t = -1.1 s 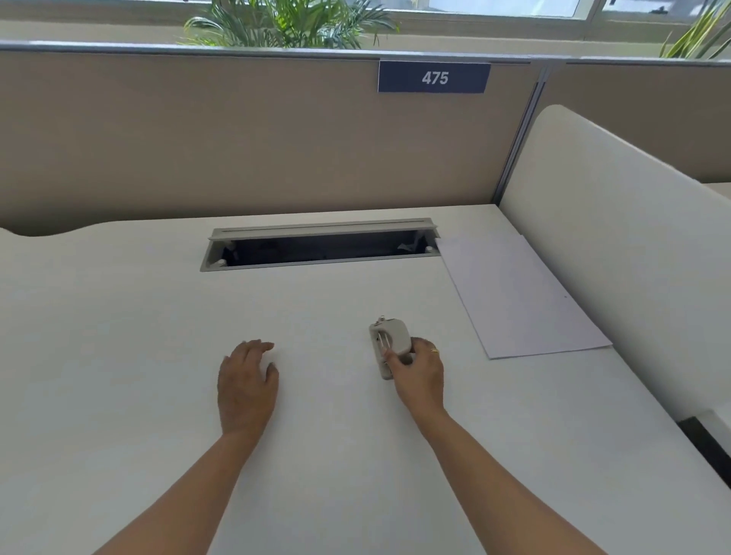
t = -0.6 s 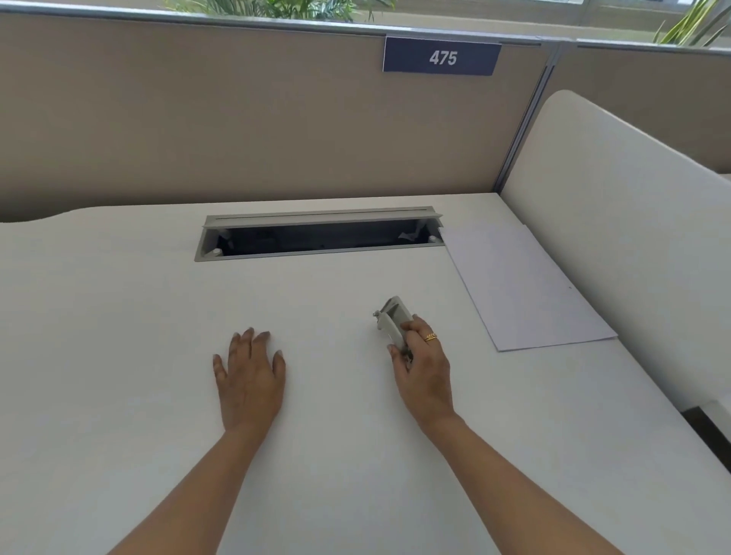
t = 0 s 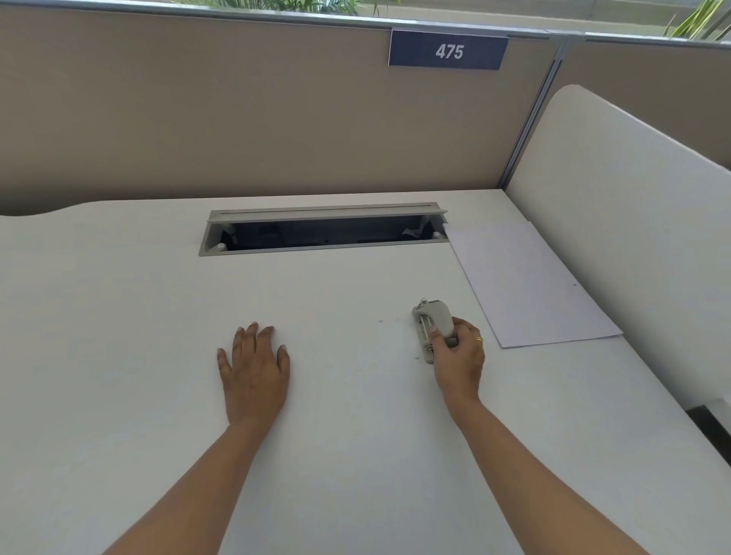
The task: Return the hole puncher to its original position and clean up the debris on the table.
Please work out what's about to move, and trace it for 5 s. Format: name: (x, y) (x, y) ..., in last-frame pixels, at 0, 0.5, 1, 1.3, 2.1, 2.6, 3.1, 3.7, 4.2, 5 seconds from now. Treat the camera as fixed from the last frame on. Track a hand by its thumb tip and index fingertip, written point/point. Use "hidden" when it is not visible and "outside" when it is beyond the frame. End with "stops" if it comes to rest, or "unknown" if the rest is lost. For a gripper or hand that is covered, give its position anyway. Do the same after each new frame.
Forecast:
right hand: (435, 327)/(437, 333) (441, 325)/(444, 325) (429, 326)/(433, 322) (441, 325)/(447, 323) (374, 362)/(401, 332) (362, 330)/(387, 307) (393, 331)/(379, 313) (375, 349)/(367, 311) (391, 405)/(382, 383) (376, 340)/(367, 338)

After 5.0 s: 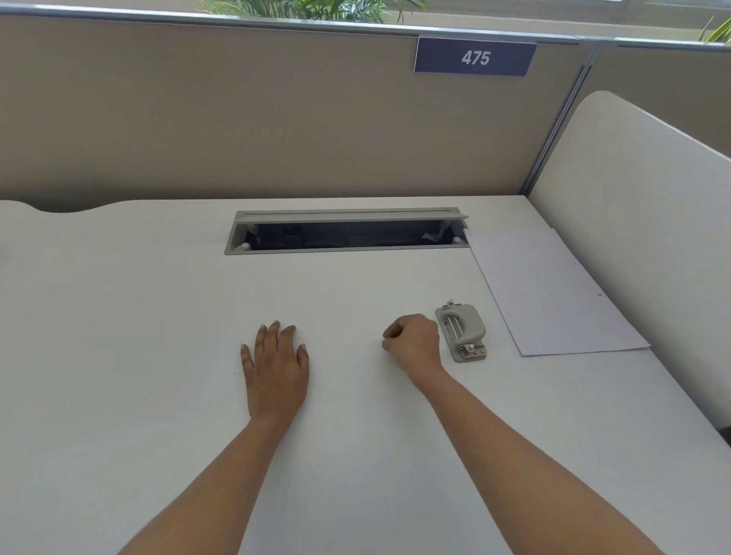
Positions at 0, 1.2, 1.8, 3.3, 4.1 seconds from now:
left hand: (296, 348)/(287, 329) (269, 361)/(260, 340) (3, 397)/outside outside outside
right hand: (395, 343)/(385, 340) (402, 324)/(405, 317) (185, 335)/(188, 328) outside outside

